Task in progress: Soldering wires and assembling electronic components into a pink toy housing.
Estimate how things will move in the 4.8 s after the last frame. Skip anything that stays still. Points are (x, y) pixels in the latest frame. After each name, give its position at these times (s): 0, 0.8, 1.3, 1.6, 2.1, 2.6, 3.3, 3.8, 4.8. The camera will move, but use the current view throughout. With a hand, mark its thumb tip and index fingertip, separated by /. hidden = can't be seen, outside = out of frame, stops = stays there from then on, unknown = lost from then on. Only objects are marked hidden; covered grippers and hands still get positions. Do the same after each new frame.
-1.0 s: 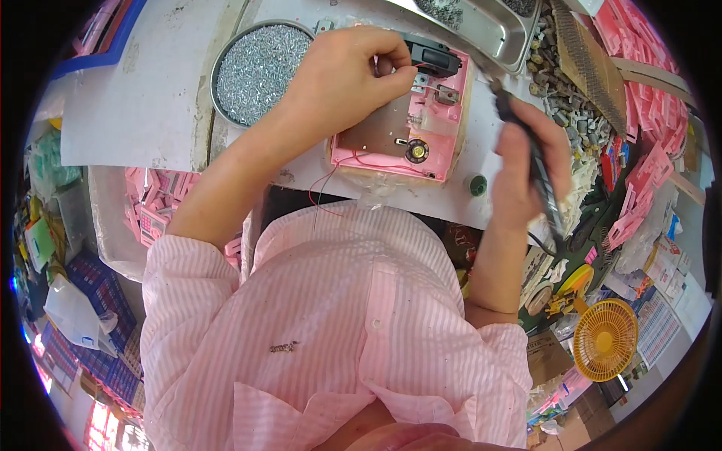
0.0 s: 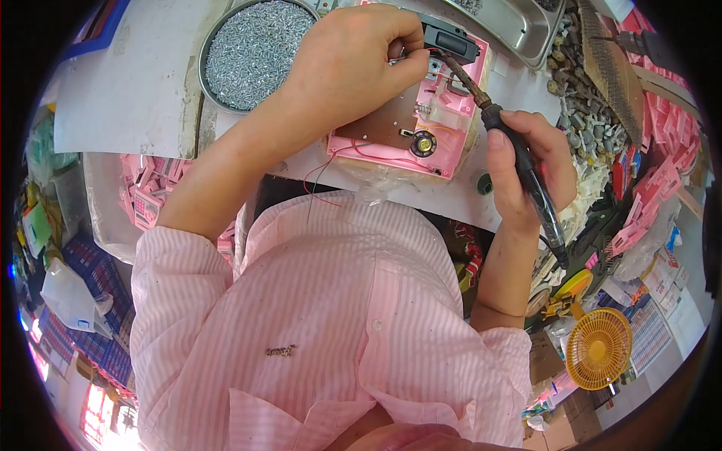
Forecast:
black soldering iron: (510, 144) (509, 141) (506, 139) (505, 137) (508, 134) (513, 141) (562, 201) (570, 224) (502, 221)
left hand: (419, 55)/(402, 48) (420, 53)/(403, 47) (419, 54)/(403, 47) (419, 54)/(402, 49) (419, 53)/(402, 48) (417, 54)/(400, 48) (436, 141)/(452, 120) (431, 118)/(442, 116) (430, 129)/(428, 120)
right hand: (485, 131)/(507, 113) (486, 126)/(507, 111) (486, 122)/(499, 108) (484, 121)/(497, 105) (487, 117)/(500, 103) (491, 125)/(507, 111) (553, 194)/(572, 182) (564, 218)/(583, 210) (479, 208)/(494, 195)

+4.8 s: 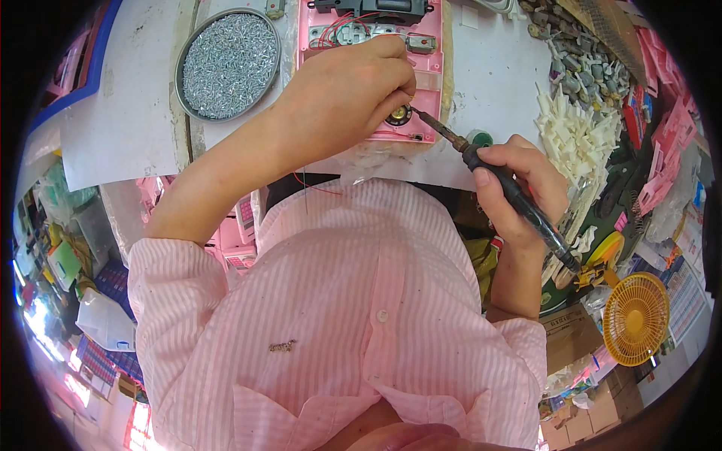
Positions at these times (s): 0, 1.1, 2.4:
black soldering iron: (501, 180) (512, 188) (622, 322)
left hand: (403, 96)/(399, 88) (398, 105)/(403, 95) (368, 111)/(370, 102)
right hand: (473, 170)/(485, 153) (490, 174)/(503, 156) (632, 310)/(632, 311)

